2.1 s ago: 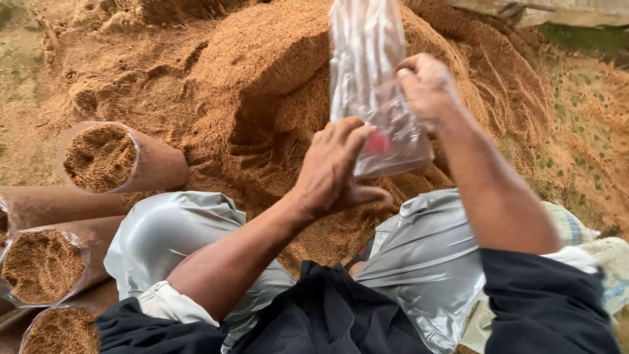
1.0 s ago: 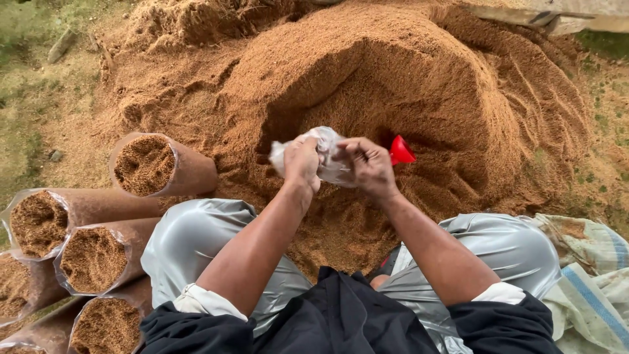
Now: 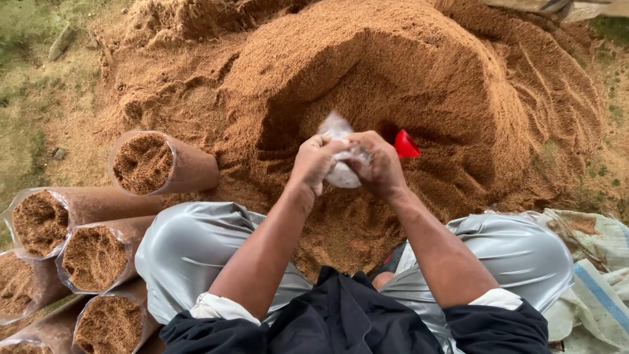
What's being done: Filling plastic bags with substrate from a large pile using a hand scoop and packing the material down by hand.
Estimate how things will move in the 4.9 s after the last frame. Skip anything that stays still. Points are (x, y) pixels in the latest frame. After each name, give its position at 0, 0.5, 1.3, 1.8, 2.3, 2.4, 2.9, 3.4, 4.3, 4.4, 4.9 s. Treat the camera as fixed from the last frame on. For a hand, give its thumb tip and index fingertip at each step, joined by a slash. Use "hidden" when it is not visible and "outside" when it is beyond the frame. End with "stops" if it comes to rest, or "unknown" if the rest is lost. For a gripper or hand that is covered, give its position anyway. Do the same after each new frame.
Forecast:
clear plastic bag: (341, 155) (347, 154) (344, 162) (353, 164) (339, 147) (328, 137) (297, 121) (328, 139) (317, 134) (318, 135) (321, 131)
red plastic funnel scoop: (405, 146) (405, 146) (405, 146) (405, 146) (396, 143) (394, 142) (385, 144) (382, 143) (415, 75) (404, 85) (378, 115)
left hand: (349, 144)/(340, 143) (333, 149)/(341, 152) (325, 152)/(321, 151) (338, 176)/(344, 162) (315, 154)/(321, 149) (303, 148)/(307, 141) (266, 140)/(273, 124) (310, 156)/(315, 138) (313, 150)/(304, 142) (314, 151)/(304, 141) (321, 141)/(307, 137)
right hand: (341, 157)/(347, 142) (351, 140)/(355, 139) (361, 139)/(358, 145) (348, 149)/(361, 137) (370, 131)/(382, 119) (380, 150)/(400, 132) (398, 143)/(399, 142) (382, 140)/(396, 139) (412, 90)/(416, 59) (403, 99)/(404, 72) (377, 130)/(381, 107)

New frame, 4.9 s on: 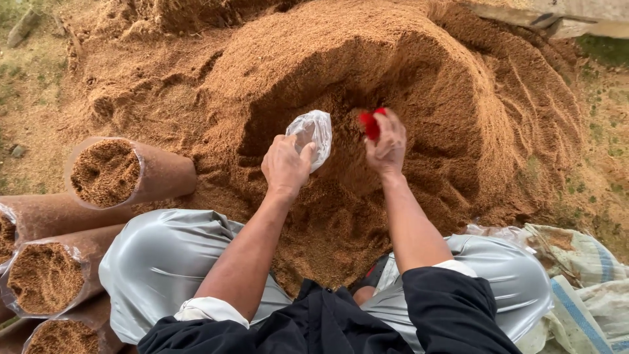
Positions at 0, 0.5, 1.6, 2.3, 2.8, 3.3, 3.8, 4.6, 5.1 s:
clear plastic bag: (312, 138) (315, 150) (331, 142) (318, 135) (312, 139) (317, 148) (314, 152) (322, 164) (314, 156)
red plastic funnel scoop: (371, 123) (390, 147) (367, 124) (339, 128) (366, 154) (373, 159) stops
left hand: (311, 148)/(296, 143) (307, 160)/(301, 153) (333, 149)/(329, 135) (327, 147)/(319, 133) (302, 158)/(301, 146) (299, 153)/(300, 154) (291, 163)/(295, 154) (305, 154)/(298, 152) (304, 155)/(293, 146)
right hand: (369, 137)/(375, 113) (379, 153)/(398, 144) (365, 130)/(376, 118) (335, 146)/(347, 118) (364, 163)/(377, 147) (335, 150)/(336, 140) (328, 131)/(321, 135) (338, 124)/(337, 128) (330, 152)/(334, 134)

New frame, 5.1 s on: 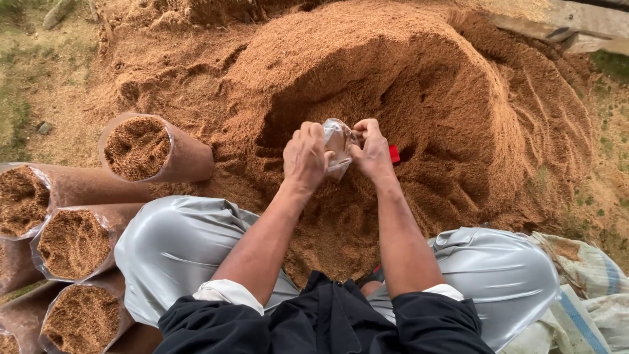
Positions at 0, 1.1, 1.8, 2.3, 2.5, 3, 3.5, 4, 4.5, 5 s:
clear plastic bag: (336, 148) (331, 132) (336, 129) (343, 128) (344, 129) (343, 128) (341, 128) (339, 129) (341, 129) (344, 128)
red plastic funnel scoop: (393, 154) (385, 154) (421, 146) (408, 140) (407, 128) (371, 121) (377, 111) (390, 172) (385, 162) (390, 128)
left hand: (327, 146)/(317, 136) (321, 146)/(314, 121) (327, 146)/(320, 118) (344, 145)/(328, 116) (349, 144)/(332, 115) (346, 144)/(331, 113) (343, 145)/(325, 113) (341, 146)/(323, 114) (340, 148)/(328, 116) (348, 148)/(334, 114)
right hand: (352, 145)/(358, 127) (373, 164)/(398, 146) (409, 146)/(430, 148) (408, 140)/(411, 139) (409, 131)/(408, 129) (364, 129)/(383, 112) (365, 127)/(390, 103) (386, 169)/(395, 171) (393, 154)/(393, 157) (399, 128)/(397, 124)

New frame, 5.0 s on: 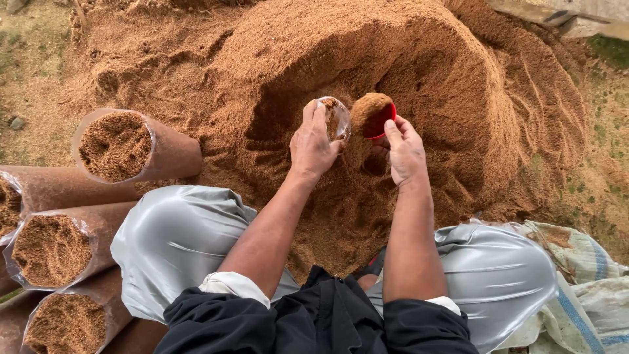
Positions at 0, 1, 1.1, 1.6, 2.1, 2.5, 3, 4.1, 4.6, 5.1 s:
clear plastic bag: (333, 120) (329, 121) (328, 121) (329, 123) (329, 121) (320, 119) (322, 122) (318, 126) (316, 133) (317, 134)
red plastic funnel scoop: (380, 120) (388, 113) (400, 127) (386, 142) (377, 114) (339, 116) (377, 112) (385, 147) stops
left hand: (338, 141)/(323, 106) (334, 145)/(312, 105) (333, 144)/(311, 105) (334, 144)/(313, 105) (330, 142)/(315, 105) (323, 139)/(311, 105) (321, 139)/(305, 107) (296, 140)/(297, 117) (289, 136)/(290, 135) (292, 132)/(291, 134)
right hand: (390, 120)/(388, 115) (383, 122)/(403, 111) (391, 131)/(412, 125) (384, 142)/(394, 141) (381, 120)/(384, 112) (332, 131)/(350, 105) (382, 122)/(390, 117) (345, 130)/(344, 130) (345, 134)/(348, 126) (337, 125)/(334, 113)

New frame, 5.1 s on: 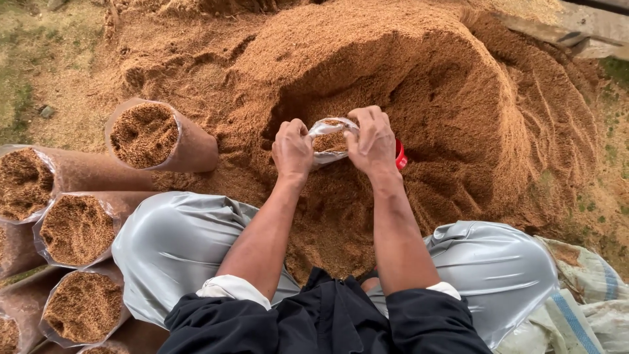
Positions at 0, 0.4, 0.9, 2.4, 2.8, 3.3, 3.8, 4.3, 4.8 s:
clear plastic bag: (330, 140) (327, 142) (332, 130) (350, 136) (347, 138) (349, 138) (352, 140) stops
left hand: (306, 137)/(305, 138) (308, 134)/(308, 139) (298, 122)/(297, 132) (311, 140)/(313, 141) (312, 135)/(321, 135) (313, 140)/(328, 135) (289, 141)/(328, 130) (301, 132)/(337, 133) (305, 127)/(334, 135)
right hand: (350, 131)/(348, 120) (319, 163)/(321, 168) (328, 147)/(336, 153) (354, 152)/(358, 155) (352, 159)/(353, 163) (344, 152)/(343, 156) (354, 147)/(350, 152) (345, 152)/(344, 153) (339, 180)/(357, 159)

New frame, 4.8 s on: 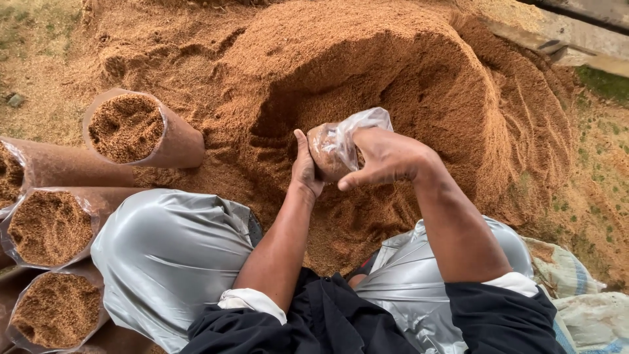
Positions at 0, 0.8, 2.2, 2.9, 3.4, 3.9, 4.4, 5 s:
left hand: (295, 125)/(324, 133) (317, 139)/(318, 140) (293, 131)/(319, 150) (336, 146)/(325, 142) (299, 138)/(311, 138) (300, 130)/(313, 132) (296, 133)/(316, 134) (310, 129)/(329, 135)
right hand: (331, 181)/(349, 160) (341, 167)/(353, 145) (353, 135)/(351, 142) (345, 167)/(342, 125) (356, 147)/(343, 137) (350, 154)/(339, 147) (336, 165)/(335, 137) (339, 173)/(345, 158)

